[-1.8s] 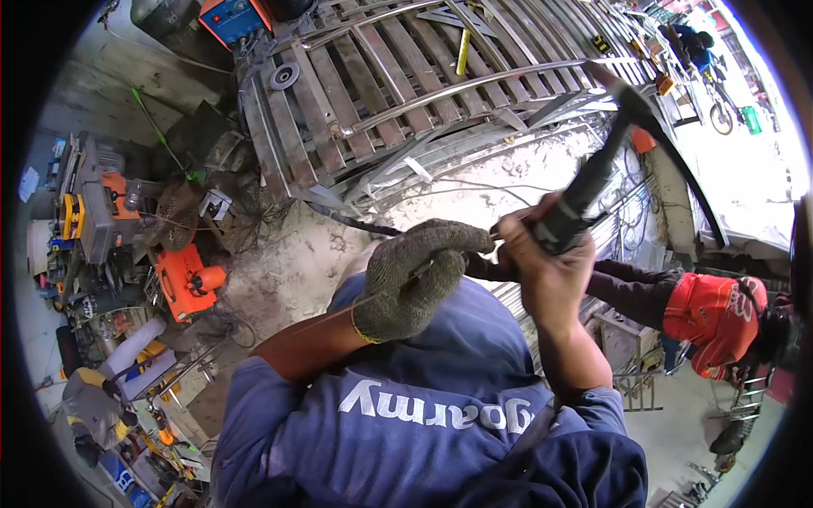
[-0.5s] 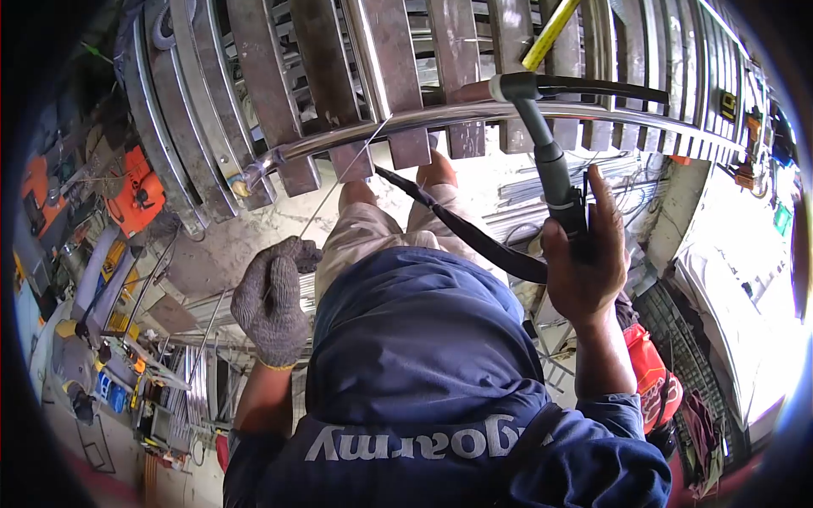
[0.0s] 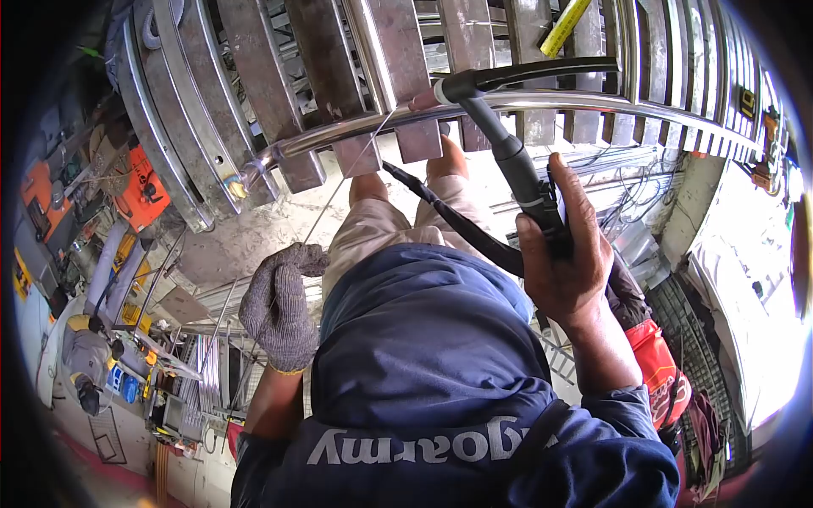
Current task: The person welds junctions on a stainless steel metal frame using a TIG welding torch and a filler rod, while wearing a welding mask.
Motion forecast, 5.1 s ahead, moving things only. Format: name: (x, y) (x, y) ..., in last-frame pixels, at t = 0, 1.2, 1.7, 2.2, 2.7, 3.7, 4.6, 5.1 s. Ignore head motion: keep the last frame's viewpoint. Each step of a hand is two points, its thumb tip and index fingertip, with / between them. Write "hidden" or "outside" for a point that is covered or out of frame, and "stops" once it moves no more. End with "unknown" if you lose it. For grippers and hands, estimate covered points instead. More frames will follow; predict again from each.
black TIG welding torch: (514, 163) (495, 160) (499, 156) (492, 157) (497, 156) (501, 156) (491, 161) (498, 160)
thin metal filler rod: (309, 235) (306, 233) (308, 231) (305, 231) (302, 229) (294, 231) (289, 227) (286, 226)
left hand: (285, 265)/(296, 246) (285, 256)/(302, 241) (288, 254)/(300, 237) (285, 251)/(297, 236) (282, 249)/(295, 235) (274, 251)/(288, 235) (271, 245)/(282, 235) (265, 243)/(280, 231)
right hand: (531, 221)/(558, 158) (511, 214)/(525, 143) (516, 210)/(542, 142) (513, 213)/(522, 142) (513, 214)/(538, 143) (515, 214)/(559, 140) (507, 217)/(521, 150) (513, 217)/(549, 143)

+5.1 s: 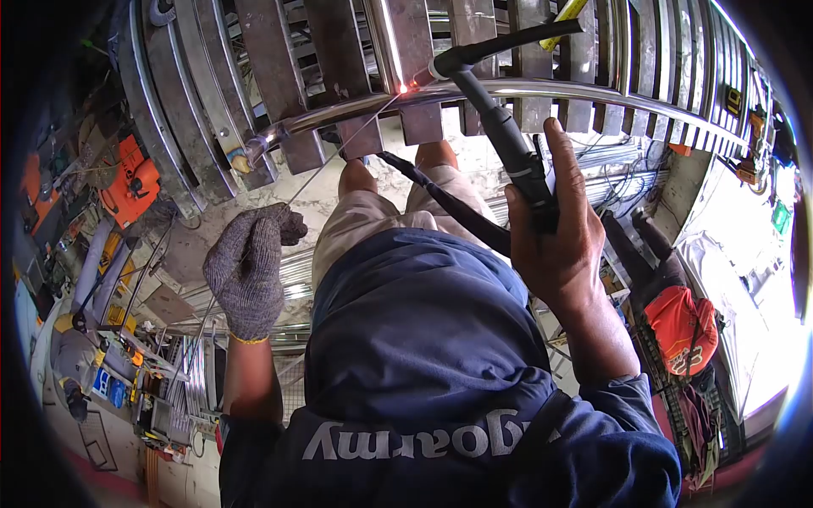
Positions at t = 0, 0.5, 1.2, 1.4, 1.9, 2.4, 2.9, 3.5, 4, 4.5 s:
thin metal filler rod: (290, 202) (288, 199) (299, 219) (309, 216) (308, 212) stops
left hand: (268, 219)/(282, 209) (265, 216)/(279, 208) (285, 234)/(292, 223) (294, 233)/(296, 221) (295, 231)/(298, 218) stops
right hand: (518, 192)/(554, 121) (516, 187)/(538, 121) (512, 197)/(522, 132) (513, 194)/(549, 124) (514, 192)/(537, 126) (517, 196)/(528, 127) (514, 194)/(536, 128) (511, 197)/(534, 131) (509, 196)/(533, 130) (509, 196)/(526, 131)

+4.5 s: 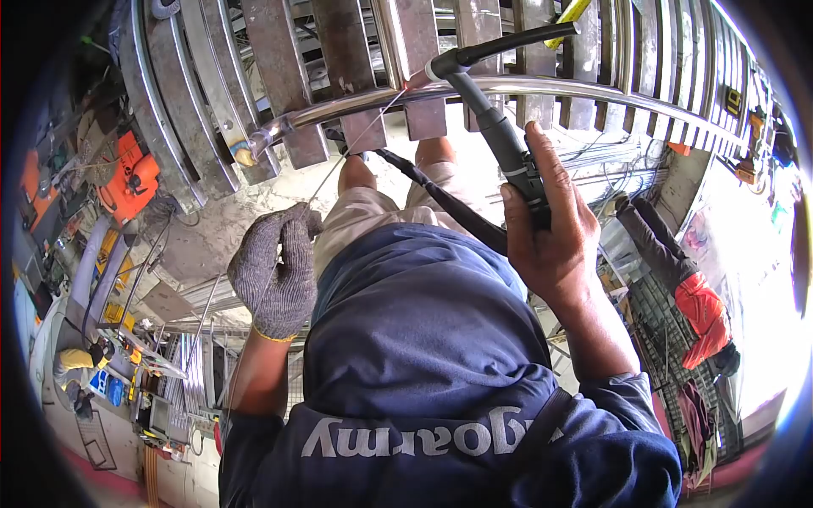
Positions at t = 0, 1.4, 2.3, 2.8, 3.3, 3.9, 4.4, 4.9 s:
black TIG welding torch: (499, 136) (498, 141) (496, 144) (495, 145) (492, 146) (582, 133) hidden hidden
thin metal filler rod: (309, 202) (308, 201) (307, 199) (307, 198) (306, 197) (299, 197) (169, 76) (446, 261)
left hand: (295, 221)/(296, 209) (294, 218)/(294, 206) (293, 216)/(295, 204) (292, 214)/(295, 203) (293, 212)/(298, 203) (285, 211)/(295, 202) (211, 49)/(237, 53) (443, 239)/(429, 223)
right hand: (515, 190)/(532, 127) (510, 195)/(535, 131) (507, 195)/(531, 134) (508, 196)/(545, 129) (507, 198)/(533, 131) (586, 196)/(674, 130) unknown

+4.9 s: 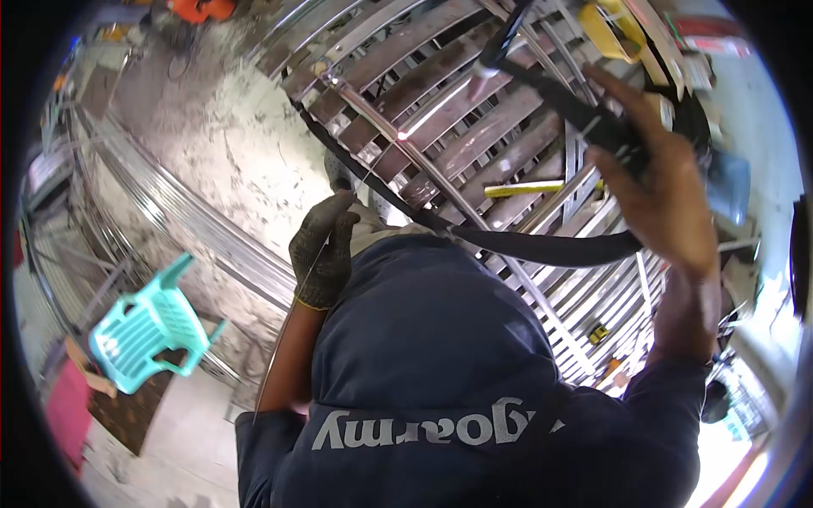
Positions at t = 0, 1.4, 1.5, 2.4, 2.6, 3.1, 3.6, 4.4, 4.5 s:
black TIG welding torch: (572, 108) (451, 86) (450, 85) (435, 92) (434, 91) (438, 92) (437, 94) stops
thin metal filler rod: (333, 229) (395, 226) (397, 224) (406, 223) (405, 221) (419, 220) (412, 216) (406, 214) (406, 215)
left hand: (346, 213)/(349, 197) (366, 209)/(386, 207) (367, 205)/(387, 204) (356, 193)/(393, 200) (347, 192)/(389, 198) (343, 195)/(388, 196) (348, 183)/(400, 201) (414, 227)/(410, 200) (414, 226)/(410, 197)
right hand: (607, 159)/(595, 79) (493, 103)/(460, 60) (490, 103)/(460, 59) (470, 103)/(437, 66) (468, 102)/(434, 64) (474, 106)/(444, 66) (473, 108)/(441, 71) stops

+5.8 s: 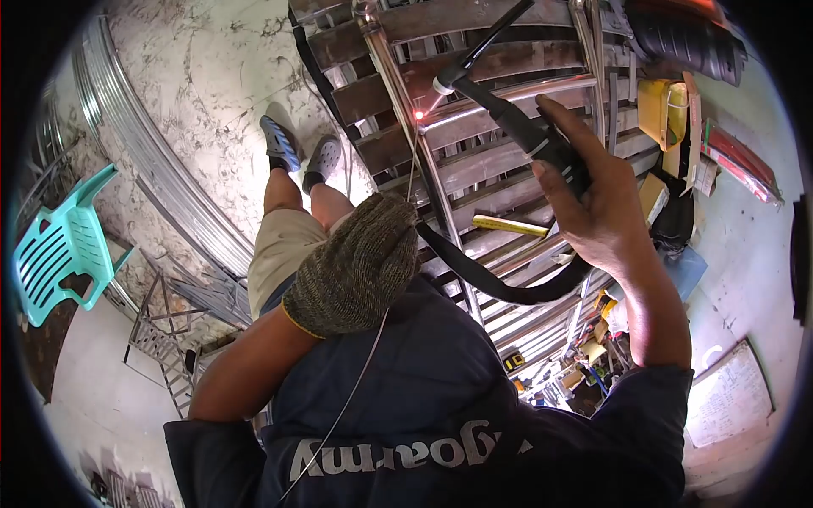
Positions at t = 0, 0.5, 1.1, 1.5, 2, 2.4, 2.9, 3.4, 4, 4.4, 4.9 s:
black TIG welding torch: (517, 123) (510, 127) (512, 133) (509, 134) (511, 139) (510, 142) (511, 149) (509, 148) (511, 155) stops
left hand: (399, 268)/(401, 238) (392, 260)/(416, 236) (396, 267)/(402, 239) (404, 263)/(418, 234) (397, 266)/(406, 234) (406, 263)/(418, 236) (394, 266)/(401, 238) (404, 264)/(416, 233) (393, 267)/(407, 231) (410, 265)/(417, 238) (389, 252)/(398, 235)
right hand: (545, 168)/(543, 104) (537, 170)/(531, 114) (540, 179)/(539, 113) (534, 179)/(534, 120) (538, 179)/(544, 119) (535, 187)/(535, 126) (533, 187)/(540, 127) (531, 191)/(531, 137) (533, 192)/(542, 130) (530, 195)/(529, 142) (530, 196)/(541, 134)

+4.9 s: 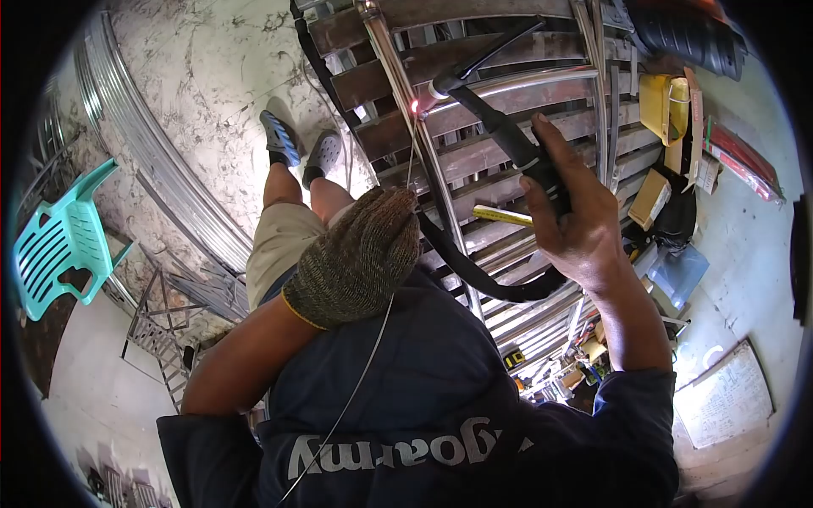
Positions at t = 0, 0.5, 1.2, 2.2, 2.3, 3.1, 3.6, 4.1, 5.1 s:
black TIG welding torch: (511, 138) (507, 138) (507, 144) (576, 367) (553, 374) (342, 352) (267, 362) (324, 342) (315, 351)
thin metal filler rod: (401, 244) (401, 244) (404, 245) hidden hidden hidden outside hidden hidden
left hand: (387, 241)/(396, 224) (406, 247)/(417, 220) (401, 236)/(410, 219) unknown
right hand: (532, 179)/(542, 114) (527, 185)/(532, 125) (524, 189)/(535, 125) (544, 392)/(604, 384) (521, 402)/(578, 391) (319, 366)/(360, 370) (263, 360)/(257, 362) (313, 342)/(316, 346) (293, 353)/(326, 378)

